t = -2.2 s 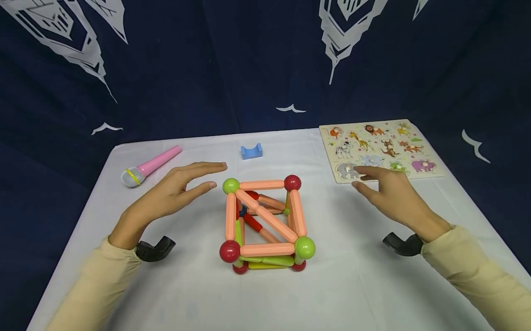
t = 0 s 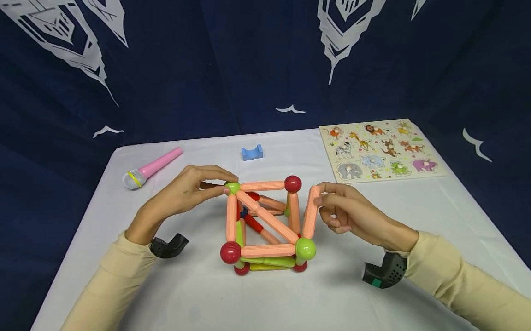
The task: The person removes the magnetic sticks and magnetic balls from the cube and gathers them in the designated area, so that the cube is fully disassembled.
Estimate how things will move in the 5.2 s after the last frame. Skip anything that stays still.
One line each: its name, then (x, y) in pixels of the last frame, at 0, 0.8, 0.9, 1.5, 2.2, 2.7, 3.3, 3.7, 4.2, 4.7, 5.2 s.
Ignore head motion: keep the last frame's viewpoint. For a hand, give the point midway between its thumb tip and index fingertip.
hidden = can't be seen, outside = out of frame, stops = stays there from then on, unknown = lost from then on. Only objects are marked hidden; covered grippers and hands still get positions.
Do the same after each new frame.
long peach magnetic stick: (311, 212) (310, 212) (310, 209) (334, 206) (327, 196) (321, 194) stops
right hand: (320, 207) (311, 228) (313, 226) (347, 215) (343, 200) (339, 191) (315, 239) (300, 253) (303, 250) (303, 250) (303, 245)

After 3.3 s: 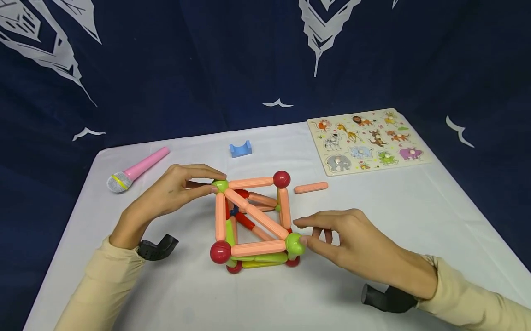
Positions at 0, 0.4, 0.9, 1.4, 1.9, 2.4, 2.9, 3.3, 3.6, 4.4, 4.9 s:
green magnetic ball: (295, 244) (296, 243) (296, 243) (296, 243) (297, 242) (296, 244) (300, 243) (317, 216) (326, 195) (311, 173) (311, 173)
right hand: (305, 234) (291, 248) (293, 246) (293, 245) (293, 240) (297, 238) (301, 238) (318, 212) (327, 194) (316, 171) (293, 171)

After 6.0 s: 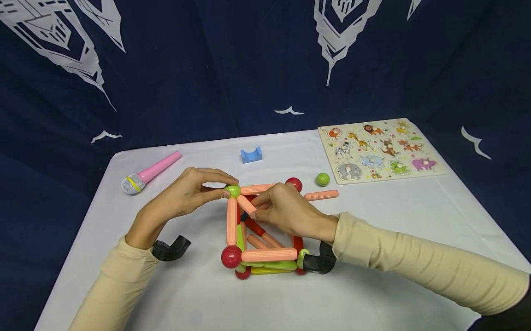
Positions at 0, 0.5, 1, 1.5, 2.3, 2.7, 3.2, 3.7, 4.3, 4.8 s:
short peach magnetic stick: (247, 206) (266, 205) (354, 183) (351, 188) stops
long peach magnetic stick: (270, 255) (270, 255) (270, 255) (270, 255) (264, 254) (256, 256) (254, 255) (280, 232) (320, 198) (318, 202)
right hand: (257, 213) (279, 206) (365, 184) (360, 187) (262, 252) (253, 262) (252, 260) (274, 237) (316, 206) (314, 205)

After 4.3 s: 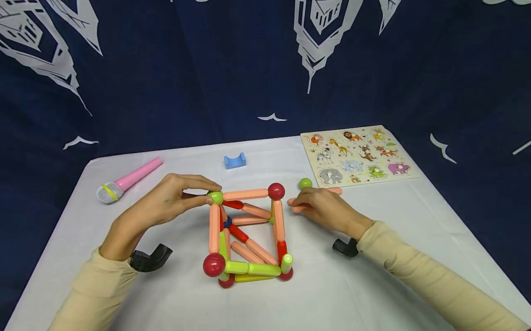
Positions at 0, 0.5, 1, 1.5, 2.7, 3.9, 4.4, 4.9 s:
magnetic stick-and-ball cube: (249, 236) (249, 236) (249, 236) (249, 236) (249, 236) (246, 235) (246, 225) (240, 227)
long green magnetic stick: (286, 263) (286, 263) (286, 263) (287, 263) (310, 221) (304, 209) stops
red magnetic ball: (214, 265) (214, 265) (214, 265) (214, 265) (214, 265) (214, 265) (236, 259) (260, 257)
short green magnetic stick: (236, 268) (236, 268) (236, 268) (236, 268) (236, 268) (236, 268) (255, 253) (268, 242)
long peach magnetic stick: (214, 229) (214, 229) (214, 229) (214, 229) (214, 229) (214, 229) (220, 229) (226, 245)
long green magnetic stick: (223, 277) (223, 277) (223, 277) (223, 277) (223, 277) (223, 277) (242, 271) hidden
left hand: (222, 198) (221, 197) (221, 197) (222, 196) (221, 197) (222, 197) (212, 205) (201, 238)
right hand: (299, 210) (298, 209) (297, 258) (289, 271) (320, 224) (290, 272) (299, 240) (288, 215)

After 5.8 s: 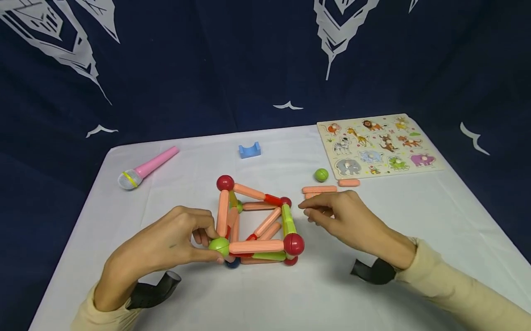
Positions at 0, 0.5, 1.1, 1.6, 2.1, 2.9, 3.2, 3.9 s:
red magnetic ball: (294, 245) (301, 243) (301, 242) (304, 241) (306, 246) (334, 215) (333, 204) (338, 173)
short green magnetic stick: (290, 227) (290, 227) (290, 227) (286, 231) (292, 232) (317, 215) (330, 220) hidden
left hand: (226, 257) (238, 259) (241, 260) stops
right hand: (309, 213) (301, 244) (298, 243) (304, 241) (303, 246) (334, 217) (330, 201) (339, 169)

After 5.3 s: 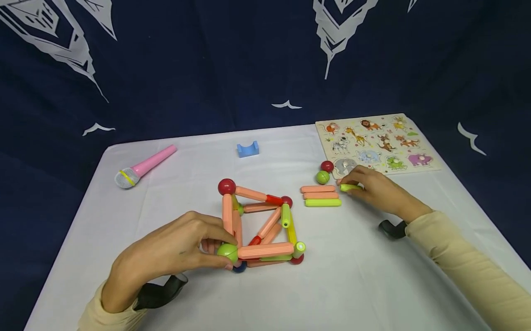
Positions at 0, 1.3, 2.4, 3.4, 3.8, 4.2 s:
long peach magnetic stick: (265, 250) (255, 252) (322, 211) stops
long green magnetic stick: (299, 250) (299, 250) (299, 250) (299, 250) (299, 249) (303, 239)
right hand: (349, 189) (261, 259) (323, 213) (305, 243) (300, 257) (308, 248)

